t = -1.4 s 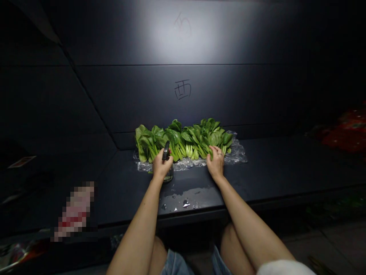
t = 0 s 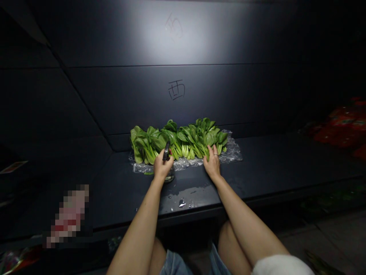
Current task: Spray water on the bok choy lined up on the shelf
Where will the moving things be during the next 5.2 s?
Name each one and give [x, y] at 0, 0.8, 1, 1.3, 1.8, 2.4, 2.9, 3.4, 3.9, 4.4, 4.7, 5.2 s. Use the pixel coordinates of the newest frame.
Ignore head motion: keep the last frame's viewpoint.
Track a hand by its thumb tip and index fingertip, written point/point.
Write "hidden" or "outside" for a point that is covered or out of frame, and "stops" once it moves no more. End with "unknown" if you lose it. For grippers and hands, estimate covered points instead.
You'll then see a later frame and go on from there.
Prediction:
clear spray bottle with black trigger: [168, 163] [173, 163] [173, 163] [174, 163] [174, 163] [175, 163] [176, 163] [177, 162] [181, 163] [183, 163] stops
left hand: [171, 157]/[171, 152] [175, 157]/[176, 152] [175, 157]/[176, 152] [176, 157]/[177, 153] [177, 157]/[178, 153] [179, 157]/[179, 154] [180, 157]/[180, 153] [181, 156]/[182, 152] [185, 157]/[186, 153] [187, 157]/[188, 153] stops
right hand: [206, 156]/[207, 146] [206, 153]/[205, 153] [204, 153]/[204, 153] [207, 156]/[206, 154] [208, 154]/[207, 152] [210, 154]/[209, 149] stops

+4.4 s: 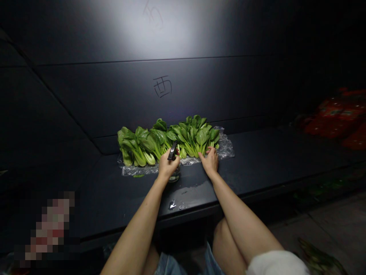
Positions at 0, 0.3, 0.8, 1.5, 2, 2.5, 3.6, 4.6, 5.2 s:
clear spray bottle with black trigger: [174, 163] [174, 163] [175, 163] [177, 163] [178, 163] [172, 163] [161, 165] [155, 167] [153, 167]
left hand: [177, 157]/[179, 153] [178, 157]/[179, 152] [180, 157]/[180, 153] [182, 158]/[184, 153] [183, 158]/[184, 154] [177, 157]/[177, 152] [165, 159]/[166, 154] [158, 161]/[158, 155] [156, 161]/[157, 155]
right hand: [200, 152]/[207, 147] [203, 152]/[204, 148] [205, 152]/[204, 147] [204, 152]/[204, 147] [205, 153]/[204, 147] [205, 151]/[205, 144] [196, 151]/[197, 142] [186, 153]/[188, 143] [183, 155]/[187, 144]

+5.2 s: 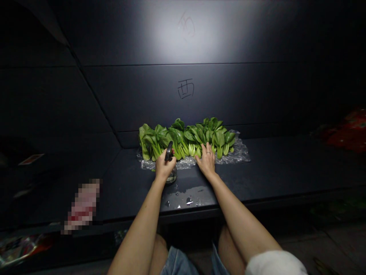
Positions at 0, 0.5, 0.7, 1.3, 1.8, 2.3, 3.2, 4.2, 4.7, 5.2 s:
clear spray bottle with black trigger: [170, 163] [168, 163] [167, 163] [163, 163] [158, 164] [155, 165] [146, 166] [144, 167] stops
left hand: [173, 158]/[174, 152] [171, 157]/[171, 151] [169, 156]/[169, 150] [166, 155]/[165, 150] [161, 156]/[161, 151] [158, 157]/[158, 152] [149, 158]/[149, 154] [145, 159]/[145, 153] stops
right hand: [197, 155]/[202, 145] [196, 155]/[201, 144] [196, 154]/[199, 144] [194, 155]/[196, 145] [193, 156]/[195, 145] [190, 156]/[192, 145] [180, 161]/[179, 149] [174, 163]/[175, 150] stops

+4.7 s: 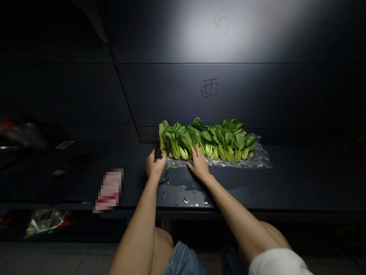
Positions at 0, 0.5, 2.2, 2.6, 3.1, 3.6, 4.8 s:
clear spray bottle with black trigger: [161, 162] [160, 162] [177, 162] [182, 161] [183, 163] [185, 164] [189, 163]
left hand: [163, 155]/[162, 148] [161, 154]/[160, 149] [180, 154]/[180, 151] [186, 155]/[186, 151] [188, 157]/[189, 154] [190, 158]/[190, 153] [194, 158]/[194, 152]
right hand: [188, 162]/[192, 147] [188, 163]/[191, 147] [202, 159]/[201, 147] [215, 157]/[216, 147] [213, 161]/[220, 148] [213, 161]/[219, 149] [218, 157]/[222, 147]

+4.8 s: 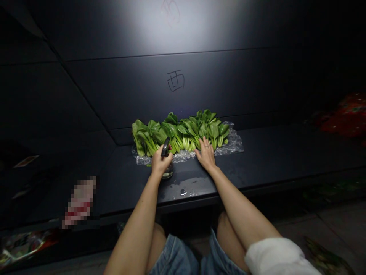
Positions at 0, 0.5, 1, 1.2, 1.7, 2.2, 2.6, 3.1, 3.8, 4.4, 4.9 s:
clear spray bottle with black trigger: [166, 160] [169, 158] [173, 159] [174, 158] [175, 158] [175, 158] [175, 158] [177, 157] [183, 155] [187, 154] [189, 153]
left hand: [170, 154]/[171, 148] [174, 153]/[174, 149] [177, 153]/[178, 149] [178, 153]/[179, 149] [179, 152]/[179, 149] [179, 153]/[179, 149] [179, 152]/[179, 148] [181, 152]/[181, 147] [187, 149]/[188, 146] [192, 147]/[192, 145] [194, 147]/[194, 144]
right hand: [196, 149]/[199, 139] [197, 148]/[202, 137] [198, 148]/[202, 137] [198, 148]/[202, 138] [198, 147]/[202, 138] [208, 143]/[210, 136] [210, 144]/[215, 136] stops

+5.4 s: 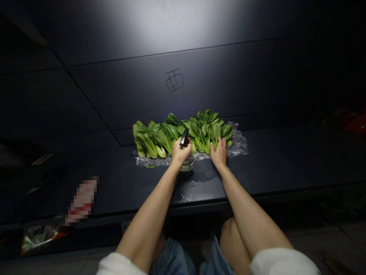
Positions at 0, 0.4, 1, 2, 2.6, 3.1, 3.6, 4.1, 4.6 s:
clear spray bottle with black trigger: [186, 151] [186, 150] [177, 152] [168, 158] [165, 158] [162, 159] [159, 160] [156, 159] [152, 160]
left hand: [191, 143]/[191, 141] [190, 143]/[190, 139] [183, 144]/[182, 141] [171, 150]/[171, 146] [168, 151]/[168, 146] [166, 152]/[165, 147] [161, 151]/[160, 146] [159, 151]/[157, 146] [154, 152]/[153, 147]
right hand: [212, 144]/[218, 137] [212, 144]/[218, 137] [211, 143]/[217, 135] [202, 144]/[207, 134] [198, 145]/[203, 135] unknown

